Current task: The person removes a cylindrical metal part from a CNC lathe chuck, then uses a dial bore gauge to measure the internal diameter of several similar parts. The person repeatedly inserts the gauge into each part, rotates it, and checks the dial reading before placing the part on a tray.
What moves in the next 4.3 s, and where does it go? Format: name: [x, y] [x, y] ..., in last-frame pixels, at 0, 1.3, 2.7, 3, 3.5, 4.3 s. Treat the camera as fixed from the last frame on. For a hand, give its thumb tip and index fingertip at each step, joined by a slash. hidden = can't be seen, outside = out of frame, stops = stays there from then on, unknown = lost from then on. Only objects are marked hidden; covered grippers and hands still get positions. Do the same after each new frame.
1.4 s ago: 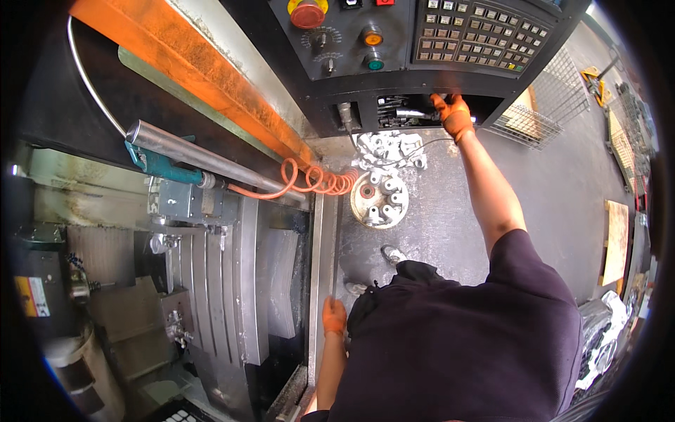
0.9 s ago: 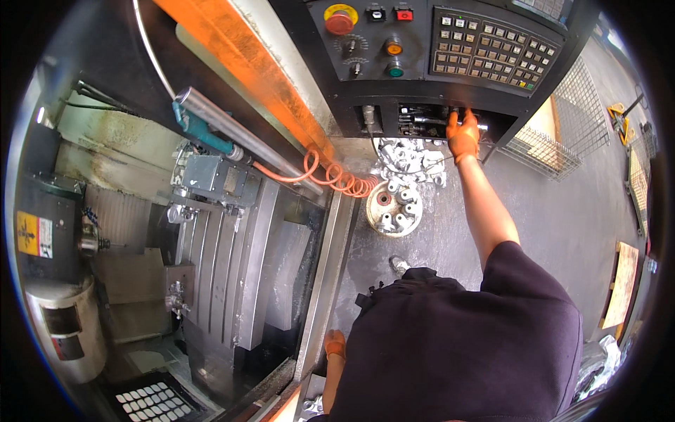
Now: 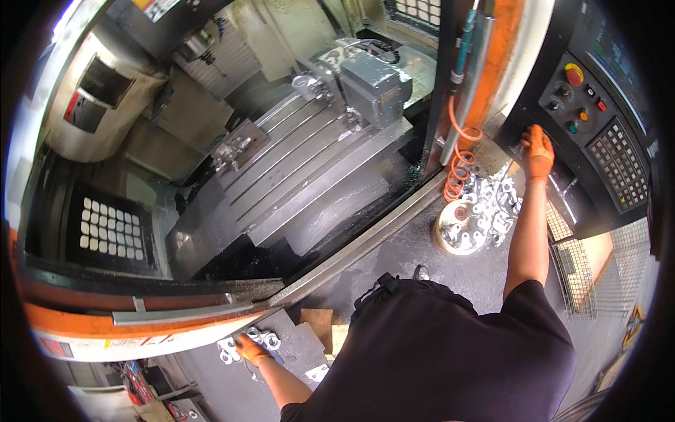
black sliding machine door with window and bar handle: [158, 299] [139, 274] [171, 227] [174, 231] [182, 251] [182, 251]
black sliding machine door with window and bar handle: [469, 79] [416, 82] [357, 69] [360, 72] [343, 83] [343, 83]
left hand: [243, 332]/[235, 333] [236, 258]/[232, 256] [286, 226]/[275, 212] [288, 226]/[277, 210] [309, 296]/[307, 295] [386, 271]/[382, 263]
right hand: [535, 126]/[529, 127] [355, 163]/[362, 151] [287, 233]/[285, 201] [285, 231]/[294, 203] [437, 312]/[441, 312] [465, 355]/[463, 355]

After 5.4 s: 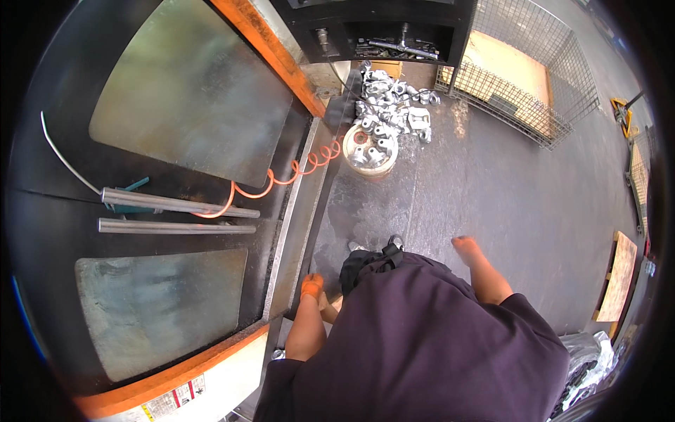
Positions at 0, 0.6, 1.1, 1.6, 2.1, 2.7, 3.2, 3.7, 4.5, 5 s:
machined aluminium cylindrical part: [359, 155] [359, 155] [359, 155] [361, 155] [361, 155] [307, 111] [247, 193] [207, 395] outside outside
left hand: [318, 273]/[319, 275] [317, 260]/[318, 254] [356, 197]/[341, 195] [367, 160]/[348, 156] [369, 156]/[357, 157] [319, 115]/[297, 99] [255, 208]/[227, 185] [226, 409]/[212, 396] outside outside
right hand: [456, 241]/[457, 243] [457, 276]/[453, 278] [447, 287]/[443, 291] [475, 306]/[473, 310] [477, 251]/[477, 259] [398, 154]/[399, 154] [291, 185]/[279, 183] [218, 272]/[211, 274] unknown

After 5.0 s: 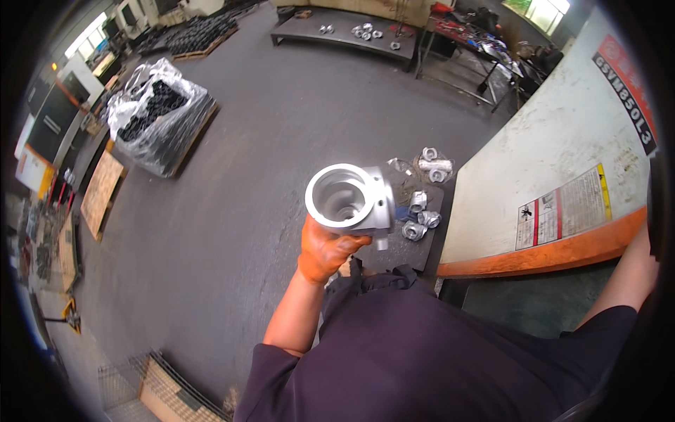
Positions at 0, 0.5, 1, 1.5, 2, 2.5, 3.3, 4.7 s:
machined aluminium cylindrical part: [350, 202] [359, 244] [335, 240] [354, 241] [378, 228] [397, 233] [403, 229] [385, 229]
dial bore gauge: hidden [576, 262] [390, 288] [402, 292] [428, 261] [424, 182] [425, 174] [451, 267]
left hand: [357, 240]/[350, 196] [369, 256]/[351, 200] [356, 257]/[339, 201] [360, 257]/[347, 206] [378, 254]/[366, 202] [389, 252]/[387, 223] [390, 254]/[386, 218] [377, 254]/[366, 199]

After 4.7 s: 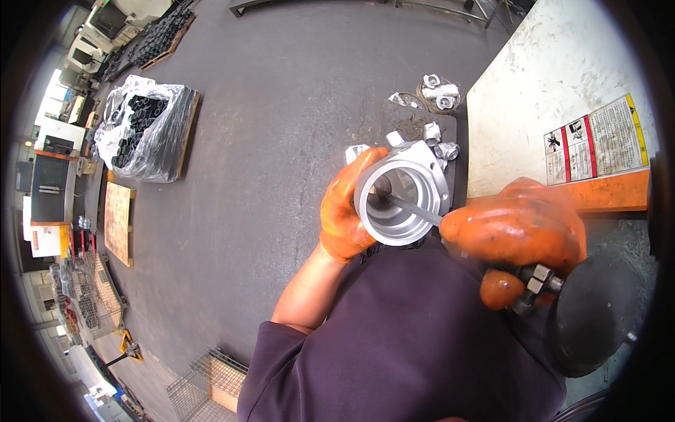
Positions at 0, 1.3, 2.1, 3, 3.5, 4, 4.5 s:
machined aluminium cylindrical part: [402, 195] [400, 179] [398, 193] [391, 186] [402, 183] stops
dial bore gauge: [506, 264] [468, 226] [484, 241] [457, 157] [444, 126] [442, 130] [445, 131]
left hand: [401, 218]/[376, 154] [401, 229]/[409, 155] [409, 209]/[384, 156] [413, 210]/[395, 163] [414, 211]/[406, 177] [416, 214]/[405, 173] [417, 217]/[404, 173]
right hand: [453, 311]/[468, 237] [458, 230]/[456, 202] [427, 230]/[438, 201] [434, 190]/[424, 163] [430, 170]/[414, 143] [429, 175]/[411, 144] [430, 167]/[418, 146]

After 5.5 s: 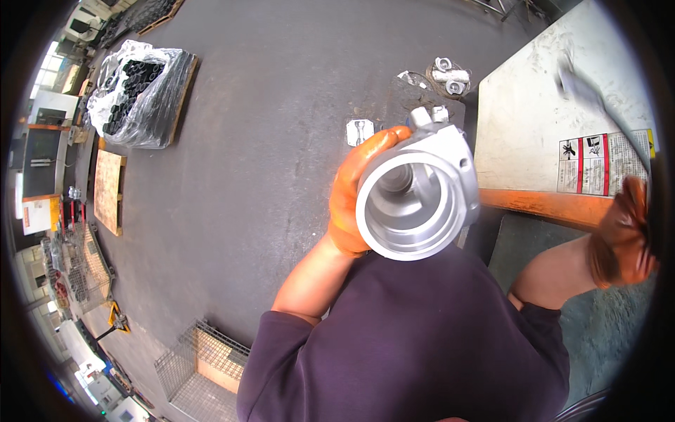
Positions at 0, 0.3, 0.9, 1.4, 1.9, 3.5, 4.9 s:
machined aluminium cylindrical part: [417, 193] [497, 174] [539, 198] [518, 221] [486, 221] [500, 204] [442, 148]
dial bore gauge: [628, 142] [567, 104] [599, 109] [591, 126] [552, 126] [561, 143] [595, 259]
left hand: [421, 206]/[388, 135] [487, 191]/[467, 119] [523, 218]/[527, 130] [479, 223]/[489, 163] [469, 212]/[472, 154] [438, 220]/[442, 171] [449, 187]/[400, 91]

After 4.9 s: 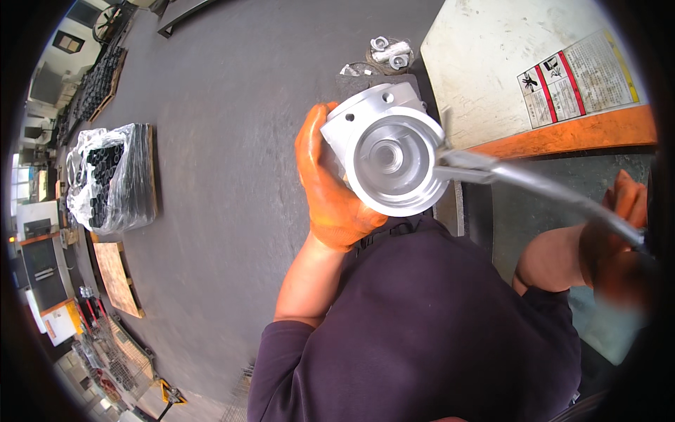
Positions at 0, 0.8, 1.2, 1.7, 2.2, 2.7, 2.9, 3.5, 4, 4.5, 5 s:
machined aluminium cylindrical part: [386, 151] [391, 157] [399, 160] [404, 160] [372, 139] [407, 153] [408, 150] [414, 157] [414, 159] [401, 145] [386, 133]
dial bore gauge: [591, 211] [502, 266] [501, 273] [506, 269] [511, 173] [456, 69] [468, 79] [470, 78] [474, 83] [539, 154] [513, 234]
left hand: [411, 183]/[320, 113] [416, 185]/[322, 122] [418, 179]/[328, 128] [421, 183]/[342, 125] [411, 184]/[347, 118] [433, 188]/[386, 111] [433, 185]/[384, 110] [439, 191]/[396, 116] [438, 192]/[390, 114] [419, 173]/[336, 115] [409, 153]/[316, 135]

